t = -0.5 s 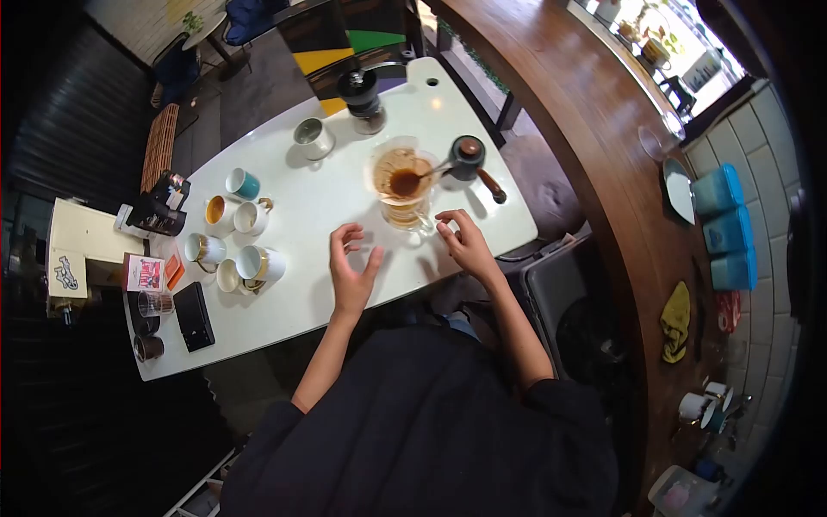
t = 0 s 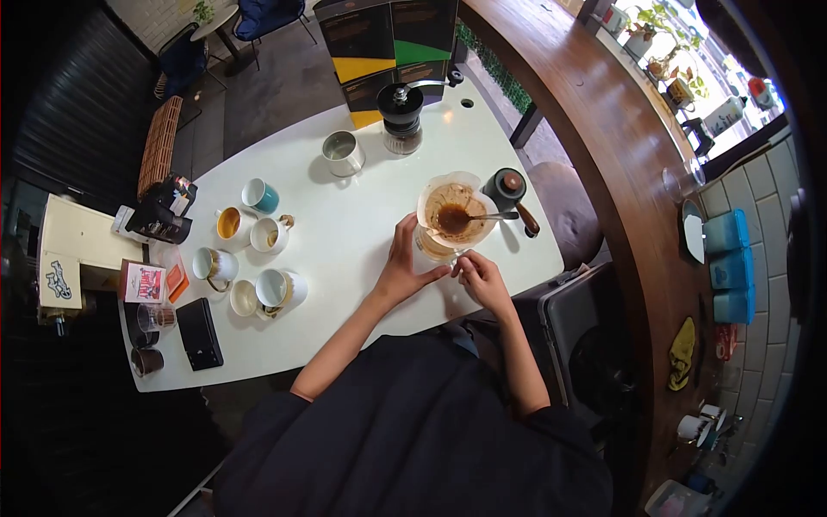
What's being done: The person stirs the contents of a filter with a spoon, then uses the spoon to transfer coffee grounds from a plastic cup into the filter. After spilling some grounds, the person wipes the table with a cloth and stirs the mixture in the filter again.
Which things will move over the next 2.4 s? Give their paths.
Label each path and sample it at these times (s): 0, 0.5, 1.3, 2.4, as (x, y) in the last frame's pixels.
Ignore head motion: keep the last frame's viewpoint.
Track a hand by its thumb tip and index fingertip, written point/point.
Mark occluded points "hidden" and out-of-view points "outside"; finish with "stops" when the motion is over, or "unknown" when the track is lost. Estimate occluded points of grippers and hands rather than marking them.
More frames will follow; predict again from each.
glass coffee server with dripper and paper filter: (452, 220) (422, 228) (360, 244) (361, 245)
metal spoon: (491, 216) (461, 230) (396, 238) (374, 234)
left hand: (449, 270)/(419, 214) (425, 269)/(401, 224) (375, 281)/(349, 242) (375, 281)/(345, 237)
right hand: (461, 259)/(456, 268) (432, 267)/(436, 284) (378, 278)/(385, 293) (386, 243)/(386, 219)

